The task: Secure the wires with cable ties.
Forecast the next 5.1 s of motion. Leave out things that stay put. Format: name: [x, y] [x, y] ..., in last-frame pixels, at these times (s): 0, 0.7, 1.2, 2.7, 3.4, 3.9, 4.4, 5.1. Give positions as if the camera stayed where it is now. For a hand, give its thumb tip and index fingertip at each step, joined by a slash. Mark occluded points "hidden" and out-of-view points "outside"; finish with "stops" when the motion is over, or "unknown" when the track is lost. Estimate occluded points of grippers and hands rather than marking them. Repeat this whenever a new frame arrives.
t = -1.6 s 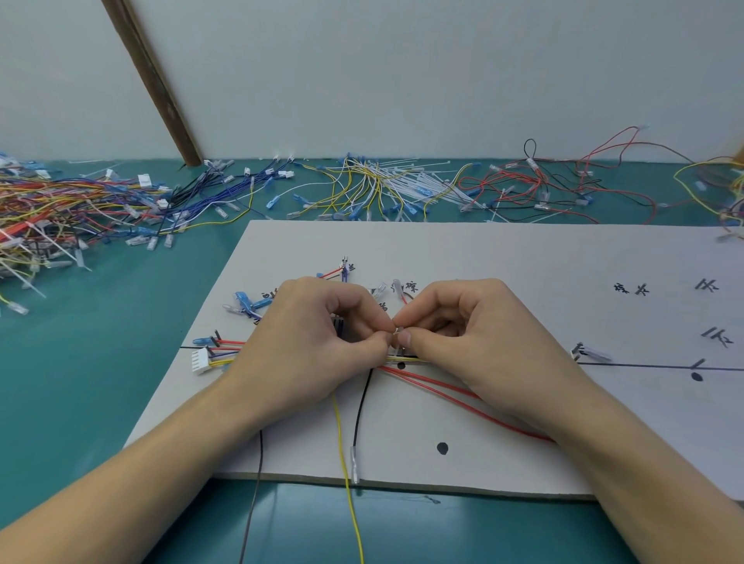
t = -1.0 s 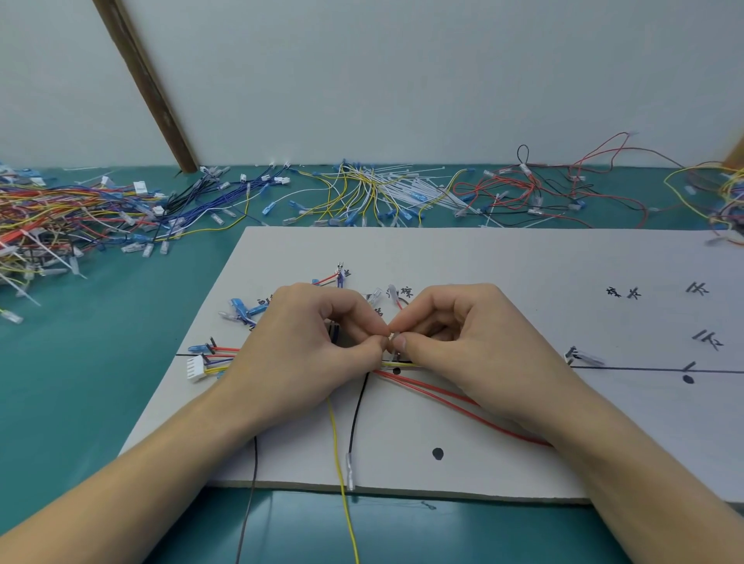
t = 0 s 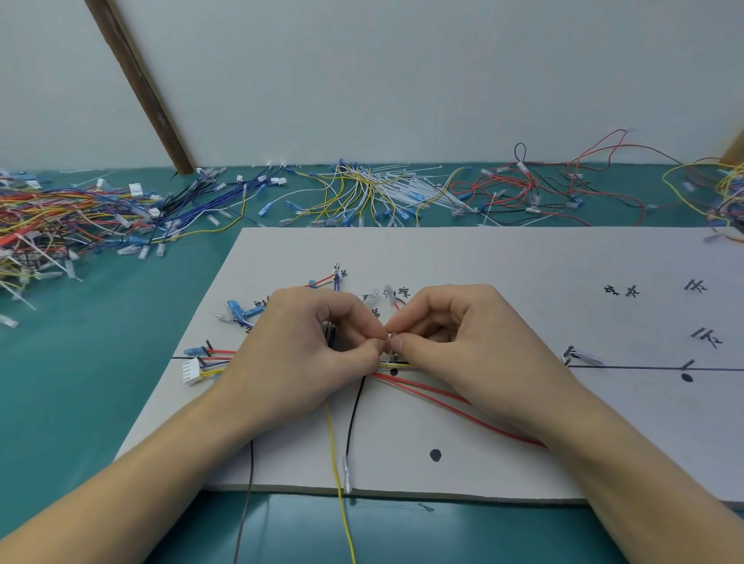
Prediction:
right hand: [396, 340]/[390, 337] [392, 343]/[391, 336] [392, 342]/[389, 335] [393, 342]/[388, 340] [391, 341]/[391, 325] [399, 336]/[397, 303] [398, 332]/[396, 304] [395, 332]/[406, 317]

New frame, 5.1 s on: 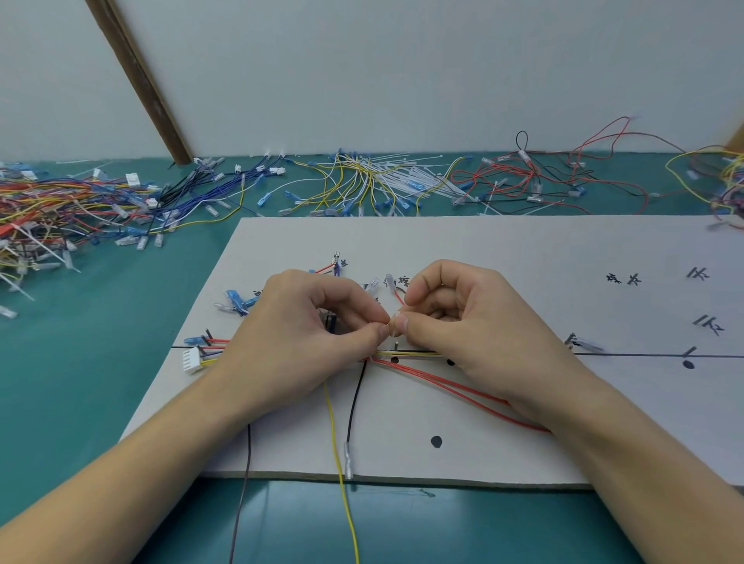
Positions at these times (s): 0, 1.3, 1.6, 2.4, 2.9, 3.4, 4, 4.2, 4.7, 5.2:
white cable tie: [393, 329] [375, 324] [380, 328] [394, 330] stops
left hand: [386, 328]/[388, 323] [394, 340]/[366, 315] [398, 344]/[374, 321] [388, 345]/[395, 330] [385, 337]/[393, 325] [385, 334]/[391, 327] stops
right hand: [396, 320]/[406, 305] [394, 325]/[379, 320] [396, 327]/[388, 329] [399, 330]/[391, 312] [398, 329]/[392, 320] stops

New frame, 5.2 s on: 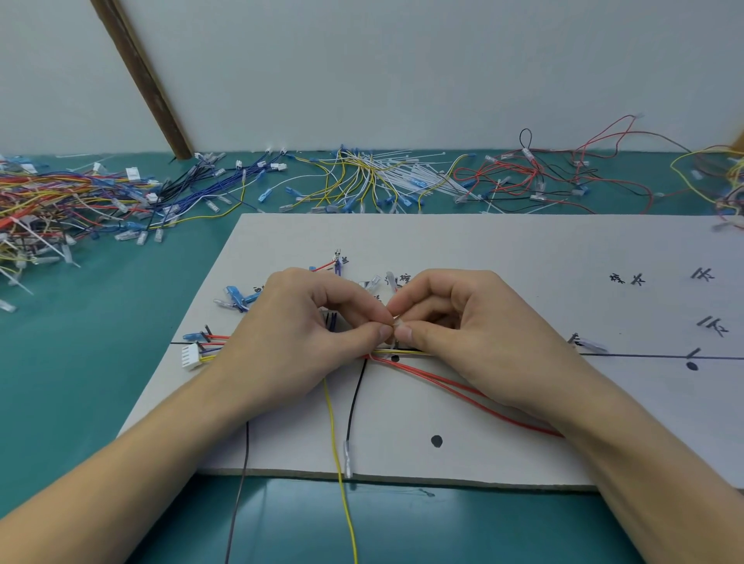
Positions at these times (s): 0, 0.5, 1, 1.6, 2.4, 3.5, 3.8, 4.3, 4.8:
white cable tie: [395, 324] [392, 325] [388, 325] [372, 349] [373, 348] [381, 338] [395, 340] stops
left hand: [381, 331]/[392, 329] [382, 327]/[391, 324] [386, 329]/[384, 319] [396, 329]/[382, 303] [385, 327]/[383, 319] [393, 332]/[403, 318] [400, 331]/[391, 339] [398, 323]/[400, 332] [394, 317]/[400, 325]
right hand: [397, 329]/[389, 317] [396, 330]/[399, 319] [397, 331]/[396, 327] [400, 327]/[388, 328] [397, 330]/[391, 329] [396, 318]/[406, 316] [404, 317]/[415, 320] [405, 310]/[409, 305] [401, 304]/[401, 318]

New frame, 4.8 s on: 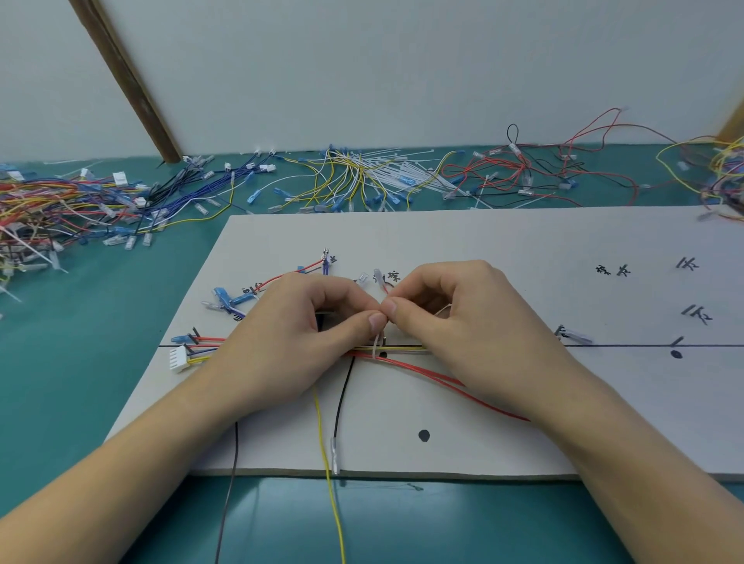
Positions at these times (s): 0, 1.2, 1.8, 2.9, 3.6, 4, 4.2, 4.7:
white cable tie: [378, 338] [386, 316] [386, 309] hidden hidden hidden hidden hidden
multicolored wire harness: [373, 354] [382, 353] [384, 354] [392, 354] [413, 356] [430, 351] [427, 349] [449, 354]
left hand: [379, 314]/[386, 321] [379, 346]/[374, 353] [380, 354]/[373, 360] [390, 353]/[377, 345] [418, 349]/[437, 338] [445, 350]/[453, 336] [444, 352]/[458, 342] [431, 361]/[454, 358]
right hand: [387, 300]/[387, 314] [396, 278]/[399, 295] [399, 269]/[399, 284] [493, 276]/[491, 291] [461, 370]/[443, 369] [482, 374]/[449, 376] [479, 332]/[469, 341] [419, 147]/[407, 157]

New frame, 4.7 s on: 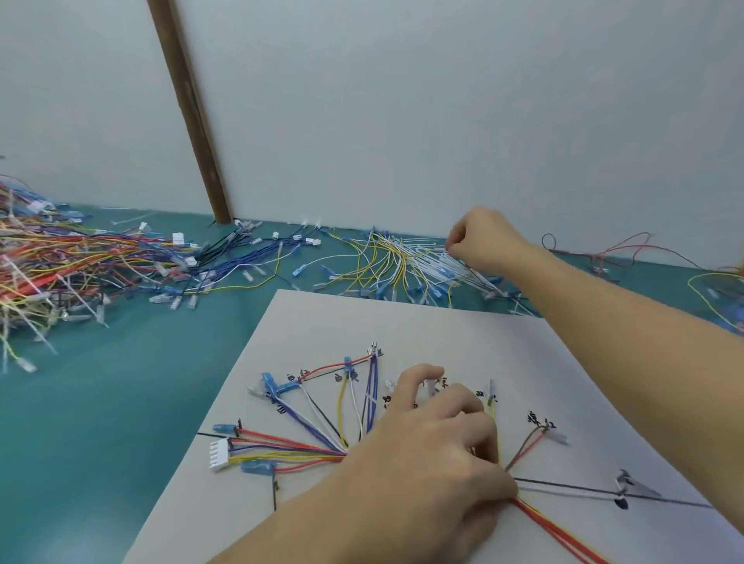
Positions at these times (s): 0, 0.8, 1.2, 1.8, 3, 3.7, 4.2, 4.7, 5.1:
white cable tie: hidden hidden hidden [445, 243] [532, 389] [506, 408] [499, 436] [503, 452] [503, 460]
multicolored wire harness: [515, 497] [513, 495] [509, 493] [508, 493] [495, 485] [491, 482] stops
left hand: [492, 499]/[514, 496] [475, 477]/[501, 484] [478, 479]/[505, 485] [478, 478]/[504, 485] [493, 484]/[495, 477] [495, 489]/[483, 474] [480, 483]/[491, 474] [483, 481]/[502, 458] [486, 483]/[498, 478]
right hand: [465, 248]/[452, 253] [460, 250]/[450, 249] [444, 253]/[448, 251] [452, 244]/[448, 238] [537, 377]/[520, 368] [515, 390]/[499, 387] [503, 414]/[486, 418] [505, 433]/[489, 438] [502, 448]/[489, 444]

